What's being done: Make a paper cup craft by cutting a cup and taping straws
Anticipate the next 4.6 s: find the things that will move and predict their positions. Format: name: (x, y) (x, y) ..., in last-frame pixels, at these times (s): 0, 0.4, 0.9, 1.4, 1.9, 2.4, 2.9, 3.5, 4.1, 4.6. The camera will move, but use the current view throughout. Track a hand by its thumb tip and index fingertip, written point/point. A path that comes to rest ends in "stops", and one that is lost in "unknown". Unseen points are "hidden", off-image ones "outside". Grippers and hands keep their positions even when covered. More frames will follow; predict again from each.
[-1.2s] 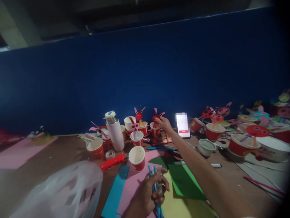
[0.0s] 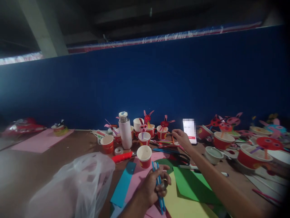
bundle of blue straws: (159, 187) (158, 187) (160, 188) (174, 205) (173, 202) (175, 205) (177, 212) (177, 213) (176, 209) (175, 199)
left hand: (161, 165)/(168, 169) (161, 165)/(167, 168) (164, 166)/(168, 171) (182, 191)/(186, 203) (182, 187)/(182, 194) (182, 187)/(180, 196) (190, 197)/(181, 195) (189, 194)/(182, 194) (185, 188)/(183, 193) (180, 182)/(178, 183)
right hand: (173, 132)/(172, 131) (169, 136)/(168, 137) (169, 161)/(164, 163) (179, 181)/(165, 172) (183, 176)/(168, 171) (183, 181)/(168, 176) (178, 183)/(173, 182) (182, 186)/(181, 188) (180, 182)/(177, 182) (181, 177)/(170, 170)

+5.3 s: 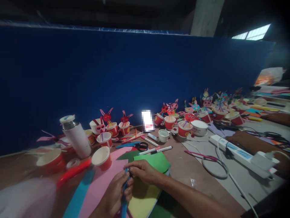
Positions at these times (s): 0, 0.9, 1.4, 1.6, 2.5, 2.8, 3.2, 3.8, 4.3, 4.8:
bundle of blue straws: (125, 193) (125, 193) (125, 192) (124, 192) (120, 190) (119, 191) (123, 197) stops
left hand: (132, 171)/(129, 177) (131, 170)/(129, 176) (131, 170)/(129, 175) (130, 169)/(128, 175) (123, 165)/(124, 170) (122, 165)/(122, 170) (127, 169)/(129, 172) stops
right hand: (130, 169)/(123, 168) (129, 174)/(123, 169) (129, 174)/(123, 167) (129, 175)/(123, 164) (127, 184)/(127, 158) (126, 185)/(124, 161) (128, 180)/(123, 164) stops

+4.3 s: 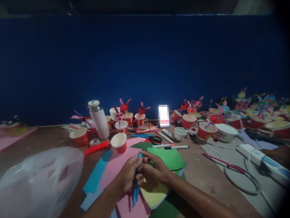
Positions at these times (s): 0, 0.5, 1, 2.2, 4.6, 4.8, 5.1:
bundle of blue straws: (137, 179) (138, 178) (137, 173) (135, 173) hidden (134, 186) (135, 188)
red paper cup with white inside: (119, 143) (119, 143) (119, 143) (119, 143) (92, 155) (96, 155) (96, 154)
left hand: (143, 156)/(145, 161) (143, 157)/(144, 161) (140, 153)/(141, 156) (140, 153)/(141, 157) unknown
right hand: (145, 166)/(140, 152) (145, 165)/(140, 152) (150, 154)/(147, 142) (173, 159)/(170, 158) (97, 162)/(98, 159) (100, 161)/(103, 158) (99, 159)/(102, 156)

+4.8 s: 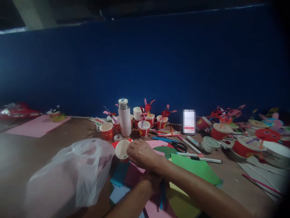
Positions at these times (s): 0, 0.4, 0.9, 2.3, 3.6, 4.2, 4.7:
bundle of blue straws: (162, 191) (163, 192) (163, 186) hidden (163, 174) (164, 176) (166, 177)
roll of clear tape: (118, 138) (118, 138) (118, 138) hidden (178, 164) (179, 162) (178, 165)
left hand: (167, 162)/(169, 163) (170, 162)/(172, 162) (169, 165)/(170, 169) unknown
right hand: (129, 157)/(131, 155) (130, 155)/(132, 153) (130, 150)/(124, 143) (117, 139)/(118, 139) (189, 171)/(183, 167) (183, 170)/(182, 149) (182, 175)/(185, 152)

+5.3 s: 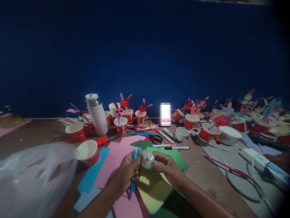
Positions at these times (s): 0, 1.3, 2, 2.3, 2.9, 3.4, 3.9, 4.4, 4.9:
bundle of blue straws: (134, 173) (135, 176) (138, 180) (136, 178) (136, 178) (137, 179) (136, 180) (137, 177) (137, 177)
roll of clear tape: (147, 159) (152, 164) (152, 164) (148, 162) stops
left hand: (143, 154)/(141, 159) (146, 159)/(143, 162) (149, 162)/(144, 168) (143, 155)/(138, 165) (145, 160)/(142, 165) (147, 161)/(145, 163) (142, 155)/(142, 167) (147, 159)/(144, 161) (144, 154)/(142, 161)
right hand: (154, 164)/(149, 159) (154, 156)/(152, 165) (153, 156)/(149, 166) (152, 162)/(147, 157) (149, 172)/(145, 162) (150, 167)/(146, 159) (151, 170)/(147, 156) (153, 171)/(147, 160) (154, 171)/(145, 160)

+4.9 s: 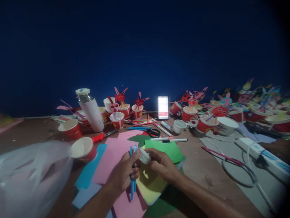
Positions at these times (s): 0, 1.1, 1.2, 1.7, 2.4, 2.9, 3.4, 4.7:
bundle of blue straws: (133, 172) (134, 173) (134, 173) (134, 171) (133, 168) (132, 168) (129, 166) (146, 178)
roll of clear tape: (144, 156) (146, 156) (146, 156) (148, 154) (146, 152) (145, 152) (146, 151) (156, 167)
left hand: (140, 149)/(138, 155) (139, 149)/(139, 160) (139, 149)/(139, 161) (142, 150)/(138, 160) (146, 153)/(141, 155) (140, 150)/(139, 153) (139, 151)/(139, 152) (147, 176)/(158, 166)
right hand: (150, 165)/(142, 154) (151, 161)/(145, 151) (152, 161)/(145, 151) (152, 162)/(149, 155) (152, 159)/(147, 155) (151, 162)/(144, 157) (154, 167)/(150, 152) (155, 172)/(158, 168)

